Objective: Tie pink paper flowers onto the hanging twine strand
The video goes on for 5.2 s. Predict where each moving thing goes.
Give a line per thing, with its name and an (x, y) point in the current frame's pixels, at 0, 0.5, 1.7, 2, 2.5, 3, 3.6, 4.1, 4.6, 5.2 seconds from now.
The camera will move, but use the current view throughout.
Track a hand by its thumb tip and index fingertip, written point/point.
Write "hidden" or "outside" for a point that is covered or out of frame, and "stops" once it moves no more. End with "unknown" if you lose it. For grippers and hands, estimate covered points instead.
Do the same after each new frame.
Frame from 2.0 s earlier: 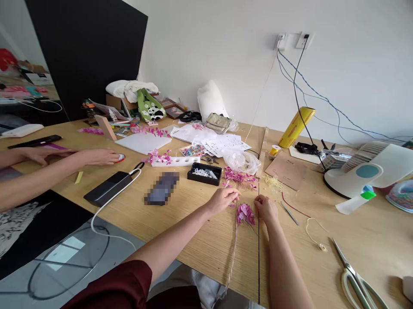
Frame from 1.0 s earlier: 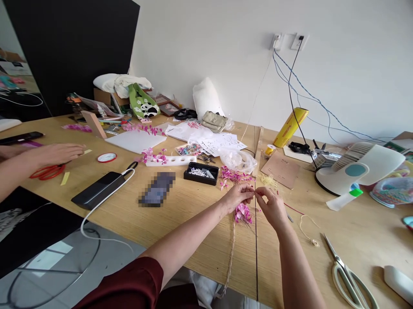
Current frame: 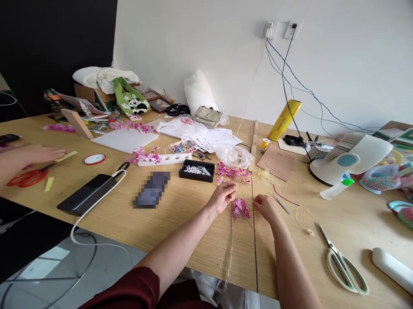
left hand: (236, 188)/(235, 187) (235, 187)/(235, 186) (239, 189)/(240, 189) (238, 190)/(240, 190) (241, 191)/(241, 192) (241, 192)/(244, 192) (239, 188)/(238, 191) (238, 189)/(241, 187) stops
right hand: (256, 203)/(255, 204) (251, 185)/(247, 185) (242, 191)/(240, 189) (243, 189)/(242, 189) (242, 189)/(240, 189) (242, 190)/(241, 189) (240, 190)/(242, 186) (235, 193)/(235, 195) stops

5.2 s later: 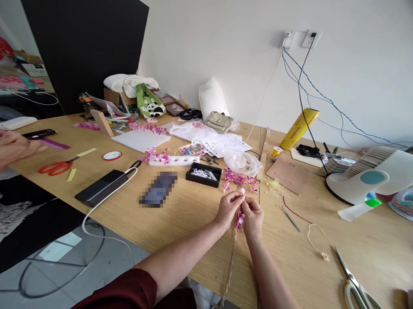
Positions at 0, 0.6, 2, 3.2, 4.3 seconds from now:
small pale pink paper flower on a stem: (243, 192) (242, 191) (248, 196) (247, 201) (239, 185)
left hand: (246, 197)/(246, 198) (243, 196)/(243, 198) (249, 201)/(249, 203) (246, 199)/(245, 199) (241, 189)/(239, 191)
right hand: (242, 200)/(241, 201) (240, 201)/(239, 202) (254, 198)/(250, 195) (246, 204)/(246, 203) (257, 208)/(258, 207)

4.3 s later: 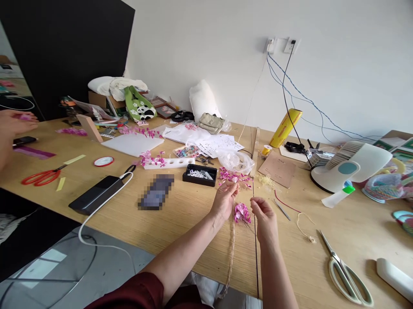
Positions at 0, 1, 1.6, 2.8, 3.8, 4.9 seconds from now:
small pale pink paper flower on a stem: (235, 181) (240, 185) (236, 180) (237, 186) (292, 227) (270, 218)
thin cream string: (302, 230) (302, 230) (302, 230) (300, 224) (297, 236) (274, 237)
left hand: (236, 185)/(235, 187) (241, 189)/(241, 190) (238, 185)/(236, 184) (238, 192)/(236, 191) (293, 233)/(290, 234) (272, 220)/(270, 220)
right hand: (252, 201)/(253, 200) (244, 196)/(244, 200) (244, 203)/(244, 207) (304, 223)/(304, 226) (297, 231)/(297, 236) (295, 242)/(291, 242)

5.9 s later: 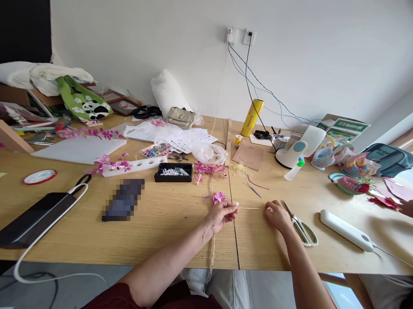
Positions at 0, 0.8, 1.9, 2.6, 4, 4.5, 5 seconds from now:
small pale pink paper flower on a stem: (236, 204) (228, 203) (178, 179) (196, 182) (215, 186) (220, 192) (218, 190)
thin cream string: (252, 208) (250, 207) (233, 198) (234, 213) (249, 211) (256, 211) (231, 223)
large cream-handled scissors: (300, 226) (300, 226) (300, 226) (293, 220) stops
left hand: (238, 207)/(236, 208) (228, 205)/(228, 208) (177, 185)/(177, 184) (196, 188)/(196, 189) (215, 190)/(216, 193) (219, 196)/(220, 198) (218, 195)/(219, 197)
right hand: (269, 209)/(266, 210) (276, 210)/(273, 209) (279, 209)/(276, 209) (296, 217)/(294, 211) (219, 199)/(220, 203) (221, 196)/(223, 198) (222, 199)/(223, 202)

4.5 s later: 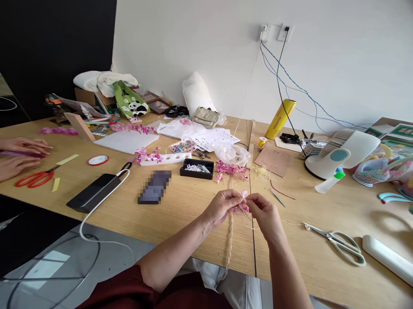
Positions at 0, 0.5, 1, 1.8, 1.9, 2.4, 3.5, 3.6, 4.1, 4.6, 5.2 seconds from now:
small pale pink paper flower on a stem: (244, 195) (242, 193) (237, 188) (241, 195) (241, 195) (243, 192) (240, 190) (241, 192) (243, 192) (250, 202) (248, 200)
thin cream string: (284, 221) (255, 229) (259, 226) (270, 222) (270, 222) (253, 220) (276, 226) (276, 226) (279, 224) (291, 229) (292, 230)
left hand: (243, 198)/(244, 201) (242, 198)/(242, 200) (236, 192)/(237, 192) (239, 198)/(240, 200) (238, 198)/(240, 200) (243, 196)/(243, 199) (239, 194)/(239, 197) (239, 195)/(240, 199) (242, 197)/(241, 200) (248, 208)/(248, 210) (246, 206)/(246, 209)
right hand: (245, 199)/(246, 202) (246, 202)/(247, 206) (254, 200)/(255, 206) (272, 186)/(272, 190) (273, 186)/(273, 191) (255, 203)/(256, 195) (241, 210)/(240, 215) (240, 210)/(238, 216) (247, 205)/(246, 212) (251, 199)/(252, 206) (251, 199)/(252, 207)

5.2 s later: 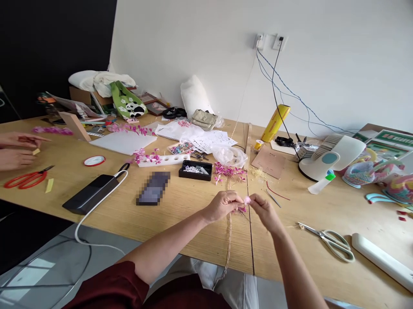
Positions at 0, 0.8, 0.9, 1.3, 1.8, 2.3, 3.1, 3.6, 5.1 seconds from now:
small pale pink paper flower on a stem: (247, 200) (240, 190) (239, 189) (237, 198) (235, 205) (237, 209) (236, 209) (234, 204) (237, 199)
thin cream string: (288, 227) (280, 225) (282, 225) (259, 222) (262, 233) (261, 230) (258, 229) (259, 229) (274, 239)
magenta paper petal: hidden hidden hidden hidden hidden hidden hidden (246, 189) (250, 210)
left hand: (245, 206)/(245, 209) (240, 193)/(240, 195) (239, 193)/(240, 194) (235, 200)/(235, 200) (237, 214)/(236, 216) (235, 214)/(234, 215) (235, 215)/(234, 217) (233, 209)/(232, 213) (242, 203)/(243, 207)
right hand: (249, 199)/(250, 207) (249, 207)/(249, 214) (251, 207)/(251, 214) (270, 233)/(268, 240) (266, 213)/(263, 214) (251, 207)/(250, 211) (247, 201)/(247, 203) (253, 193)/(249, 191) (242, 208)/(242, 207)

